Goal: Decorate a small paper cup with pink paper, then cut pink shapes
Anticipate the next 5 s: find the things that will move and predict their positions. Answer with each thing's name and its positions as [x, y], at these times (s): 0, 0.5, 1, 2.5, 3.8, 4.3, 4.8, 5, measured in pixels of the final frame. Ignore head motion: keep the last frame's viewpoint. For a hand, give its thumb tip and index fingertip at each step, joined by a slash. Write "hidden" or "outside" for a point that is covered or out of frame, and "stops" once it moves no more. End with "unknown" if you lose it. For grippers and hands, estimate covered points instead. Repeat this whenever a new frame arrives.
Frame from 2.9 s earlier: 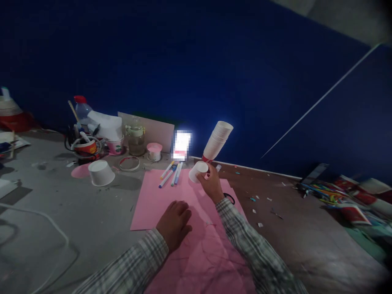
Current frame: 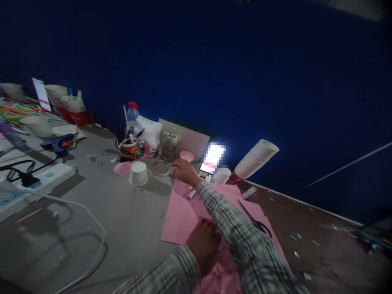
metal ring: [162, 167] [166, 163] [254, 235] [254, 242] [257, 243] [241, 255] [231, 262] [231, 263]
left hand: [223, 256]/[222, 238] [223, 257]/[223, 238] [211, 228]/[216, 226] [219, 246]/[220, 232] [208, 255]/[222, 249] [205, 252]/[213, 261] [216, 247]/[217, 242] [217, 245]/[218, 242]
right hand: [175, 166]/[172, 167] [170, 173]/[168, 174] [265, 252]/[253, 245] [262, 264]/[252, 254] [266, 264]/[256, 256] [250, 275]/[243, 274] [241, 282]/[235, 284] [240, 282]/[235, 286]

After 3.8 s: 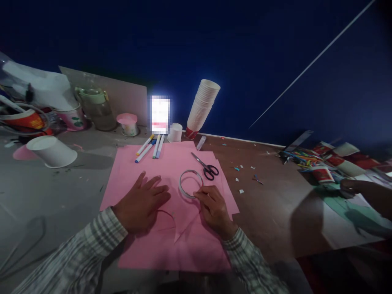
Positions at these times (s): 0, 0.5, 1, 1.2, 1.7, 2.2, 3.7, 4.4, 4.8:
metal ring: [191, 185] [178, 199] [172, 206] stops
left hand: [157, 208]/[170, 199] [153, 206]/[162, 211] [161, 200]/[164, 195] [162, 198]/[165, 195] [165, 200]/[166, 195] [165, 202]/[168, 193] [166, 201]/[172, 193] stops
right hand: [202, 197]/[192, 194] [190, 210]/[182, 211] [184, 216]/[179, 220] [183, 217]/[179, 221] [186, 216]/[179, 221] stops

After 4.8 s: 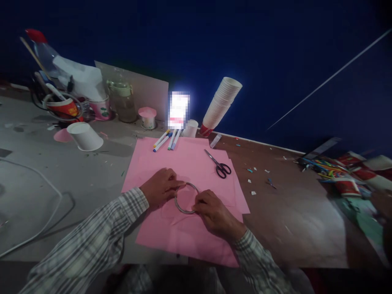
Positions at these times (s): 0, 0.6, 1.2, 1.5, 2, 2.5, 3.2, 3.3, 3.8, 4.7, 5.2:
white marker with light blue ends: [176, 140] [176, 140] [176, 140] [176, 140] [176, 140] [176, 140] [176, 140] [176, 140] [176, 140] [172, 141] [182, 134]
light blue marker cap: [173, 148] [173, 148] [173, 148] [173, 148] [173, 148] [173, 148] [173, 148] [173, 148] [173, 148] [170, 147] [179, 131]
left hand: [179, 191]/[184, 184] [185, 214]/[185, 185] [184, 213]/[185, 184] [184, 212]/[186, 185] [183, 211]/[185, 185] [184, 209]/[185, 184] [202, 217]/[188, 195] [204, 213]/[190, 196] [196, 201]/[199, 184] [193, 189]/[184, 183] [193, 189]/[185, 183]
right hand: [199, 208]/[191, 212] [198, 207]/[191, 211] [198, 207]/[191, 212] [197, 207]/[192, 211] [197, 207]/[192, 212] [196, 207]/[192, 211] [195, 209]/[192, 212] [195, 209]/[193, 213] [200, 210]/[192, 213] [174, 143]/[171, 144] [183, 137]/[181, 136]

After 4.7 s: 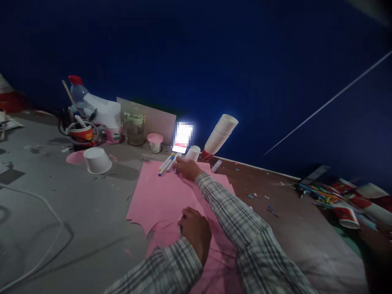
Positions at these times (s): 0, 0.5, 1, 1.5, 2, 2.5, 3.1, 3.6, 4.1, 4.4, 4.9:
white marker with light blue ends: [178, 165] [189, 161] [197, 174] [227, 217] [223, 218] [216, 212] [204, 208] [207, 209] [251, 199] [222, 202] [232, 197]
light blue marker cap: [175, 171] [187, 158] [194, 170] [220, 197] [212, 200] [205, 202] [194, 204] [196, 206] [179, 188] [170, 178] [173, 184]
left hand: [197, 216]/[188, 209] [198, 216]/[189, 210] [196, 219]/[193, 214] [200, 222]/[202, 212] [202, 248]/[197, 217] [199, 209]/[200, 202] [194, 201]/[190, 204] [196, 205]/[188, 208] unknown
right hand: [179, 167]/[176, 168] [190, 163]/[187, 162] [196, 176]/[190, 178] [220, 209]/[213, 204] [217, 211]/[214, 217] [213, 214]/[206, 205] [206, 212]/[200, 208] [210, 215]/[204, 208] [240, 204]/[231, 195] [225, 206]/[216, 195] [237, 201]/[229, 194]

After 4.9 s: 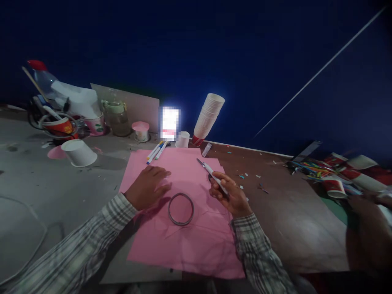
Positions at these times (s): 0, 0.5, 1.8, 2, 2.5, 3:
white marker with light blue ends: [214, 177] [228, 179] [199, 186] stops
left hand: [170, 185]/[172, 175] [182, 227]/[182, 194] [179, 222]/[190, 202] stops
right hand: [221, 181]/[214, 175] [234, 187]/[219, 172] [194, 192]/[188, 184] [194, 193]/[187, 187] [193, 200]/[187, 189] [193, 199]/[187, 189]

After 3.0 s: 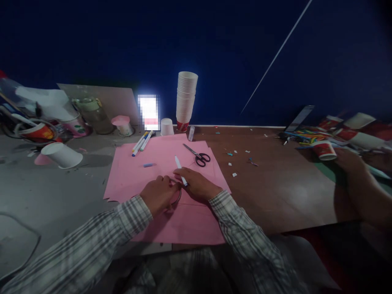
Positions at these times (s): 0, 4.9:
metal ring: [171, 194] [162, 194]
left hand: [170, 205]/[178, 185] [173, 189]/[178, 183]
right hand: [179, 182]/[171, 174] [172, 163]/[175, 169]

